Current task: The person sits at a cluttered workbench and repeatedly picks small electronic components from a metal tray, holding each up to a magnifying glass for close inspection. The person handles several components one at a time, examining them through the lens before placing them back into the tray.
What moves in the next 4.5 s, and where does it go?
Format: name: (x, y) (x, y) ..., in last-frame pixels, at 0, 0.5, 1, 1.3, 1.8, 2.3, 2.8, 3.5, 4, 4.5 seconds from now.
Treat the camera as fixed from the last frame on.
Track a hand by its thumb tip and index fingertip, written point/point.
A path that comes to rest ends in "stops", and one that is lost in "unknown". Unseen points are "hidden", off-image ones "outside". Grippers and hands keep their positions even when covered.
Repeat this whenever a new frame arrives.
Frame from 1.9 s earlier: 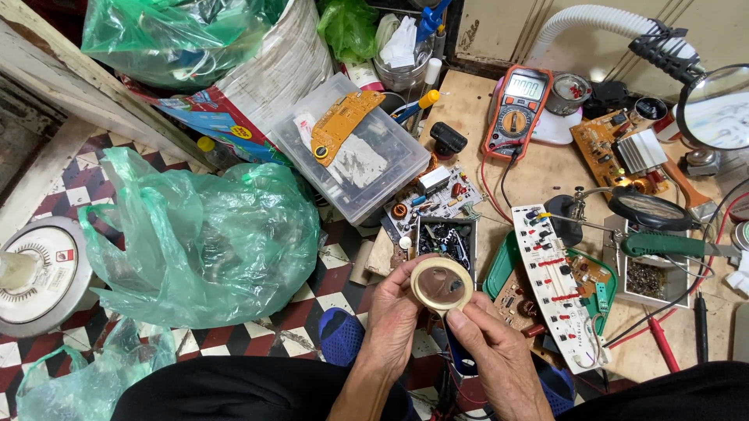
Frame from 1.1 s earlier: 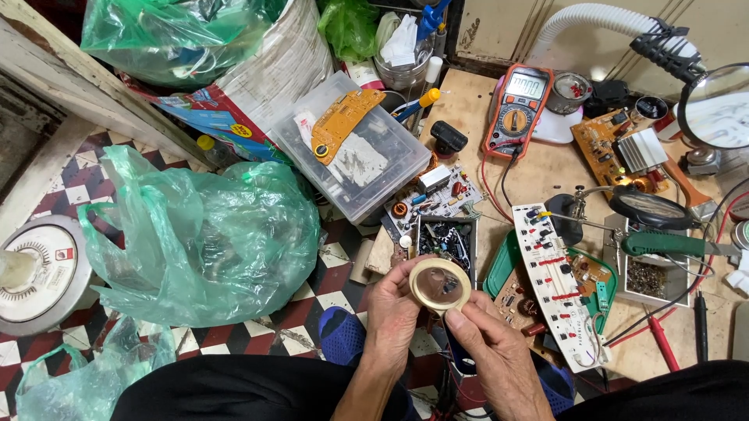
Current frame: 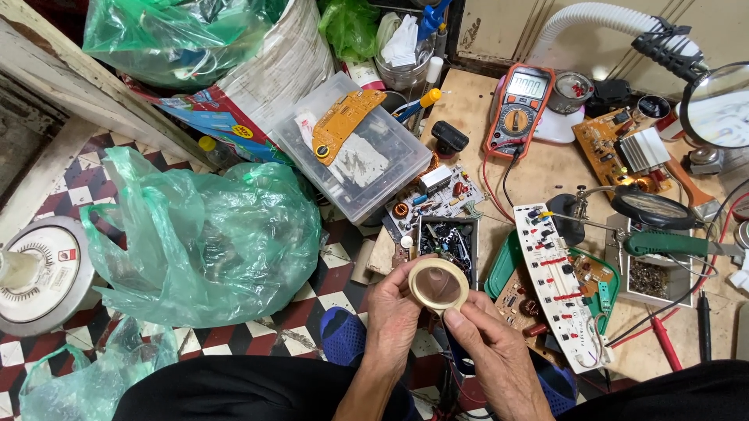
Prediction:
magnifying glass with cream rim and blue handle: (441, 295) (441, 296) (443, 296) (443, 296) (491, 282) (511, 284) (510, 284) (508, 286) (513, 288) (514, 288)
left hand: (445, 282)/(439, 258) (445, 283)/(438, 259) (445, 282)/(437, 259) (446, 282)/(439, 259) (409, 264)/(408, 254) (416, 262)/(420, 251) (419, 264)/(423, 252) (431, 248)/(429, 228) (418, 288)/(415, 289) (431, 290)/(419, 292)
right hand: (447, 316)/(430, 303) (448, 317)/(429, 304) (449, 318)/(430, 306) (449, 318)/(430, 309) (493, 307)/(476, 293) (514, 300)/(491, 297) (512, 298)/(487, 293) (510, 298)/(487, 296) stops

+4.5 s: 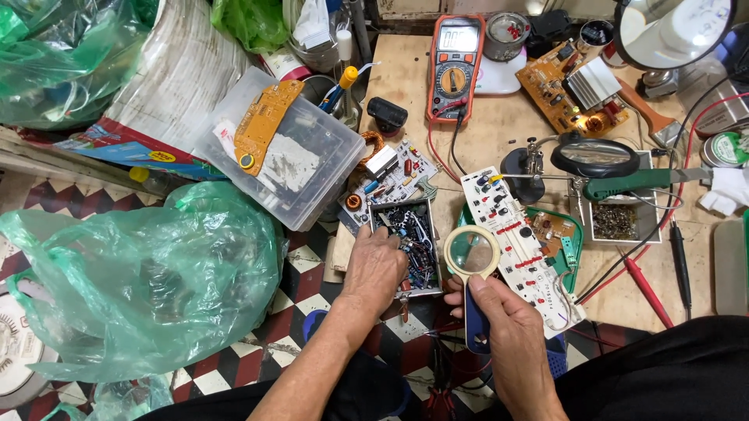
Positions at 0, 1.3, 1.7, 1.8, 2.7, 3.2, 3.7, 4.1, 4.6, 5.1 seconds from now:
magnifying glass with cream rim and blue handle: (473, 264) (460, 264) (459, 271) (460, 271) (452, 266) (459, 261) (411, 294) stops
small black electronic component: hidden (434, 292) (436, 292) (436, 289) (412, 279) (411, 276) (418, 275) (420, 284) (421, 295) (421, 290)
left hand: (403, 274)/(390, 280) (428, 300)/(433, 292) (429, 299)/(437, 292) (426, 296)/(439, 287) (398, 279)/(401, 260) (402, 280)/(404, 258) (413, 286)/(403, 265) (411, 285)/(402, 264) (417, 296)/(405, 267) (413, 289)/(404, 264)
right hand: (474, 279)/(451, 282) (453, 287)/(440, 286) (448, 292)/(436, 293) (447, 290)/(436, 293) (458, 279)/(431, 290) (460, 281)/(438, 280) (420, 312)/(400, 305) (418, 316)/(397, 305) (413, 317)/(396, 300) (419, 314)/(404, 283)

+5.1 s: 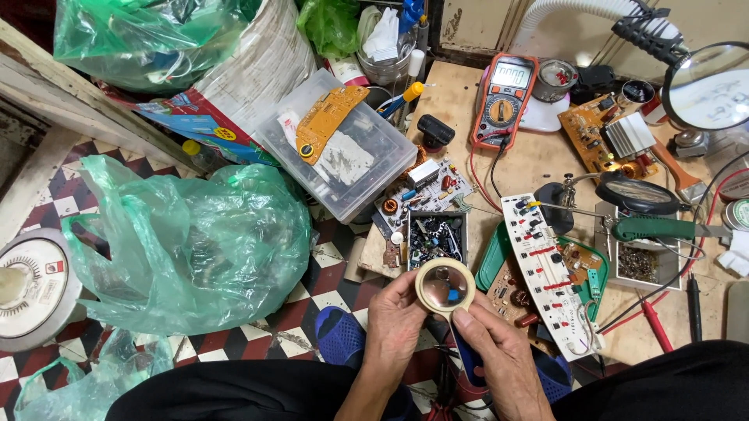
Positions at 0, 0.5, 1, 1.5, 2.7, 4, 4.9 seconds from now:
magnifying glass with cream rim and blue handle: (447, 297) (445, 299) (446, 300) (440, 303) (441, 304) (540, 273) (541, 276)
left hand: (446, 293)/(439, 269) (448, 292)/(438, 271) (450, 297)/(439, 278) (446, 295)/(430, 276) (447, 294)/(431, 277) (432, 238)/(443, 220) (416, 262)/(424, 278)
right hand: (455, 313)/(440, 285) (452, 317)/(434, 295) (454, 316)/(436, 294) (448, 321)/(430, 317) (450, 323)/(431, 313) (543, 291)/(521, 283) (544, 290)/(518, 286)

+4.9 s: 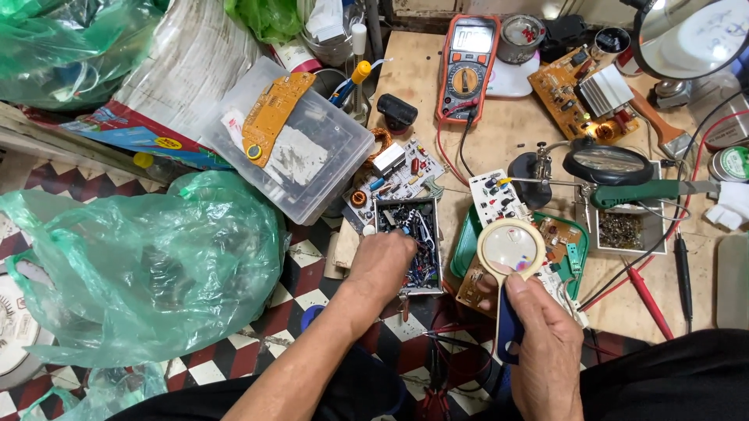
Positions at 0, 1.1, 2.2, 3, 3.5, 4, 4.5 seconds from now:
left hand: (391, 253)/(400, 270) (391, 252)/(402, 263) (402, 267)/(399, 282) (403, 268)/(405, 270) (407, 267)/(408, 276) (407, 273)/(408, 287) (404, 271)/(402, 286)

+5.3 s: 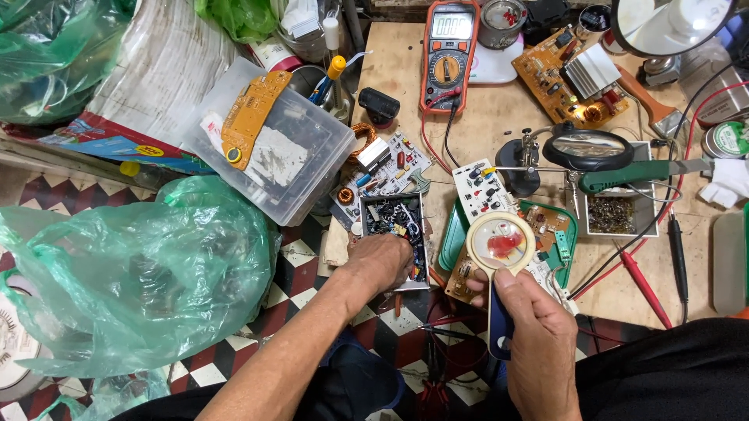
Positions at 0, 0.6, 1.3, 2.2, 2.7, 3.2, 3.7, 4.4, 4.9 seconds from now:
magnifying glass with cream rim and blue handle: (500, 255) (498, 255) (490, 257) (446, 271) (445, 268) (411, 288) (410, 288) stops
small black electronic component: hidden hidden (410, 246) (395, 264) (399, 259) hidden hidden (418, 285) (417, 285)
left hand: (407, 267)/(396, 275) (399, 272)/(402, 272) (408, 255)/(403, 254) (390, 265)/(386, 259) (399, 270)/(401, 246) (404, 274)/(407, 252) (404, 272)/(405, 251) stops
right hand: (501, 272)/(476, 269) (500, 271)/(474, 268) (490, 275)/(466, 271) (447, 290)/(428, 286) (448, 289)/(425, 286) (418, 307)/(404, 305) (417, 308)/(403, 302) (411, 310)/(396, 301) (410, 311)/(393, 302)

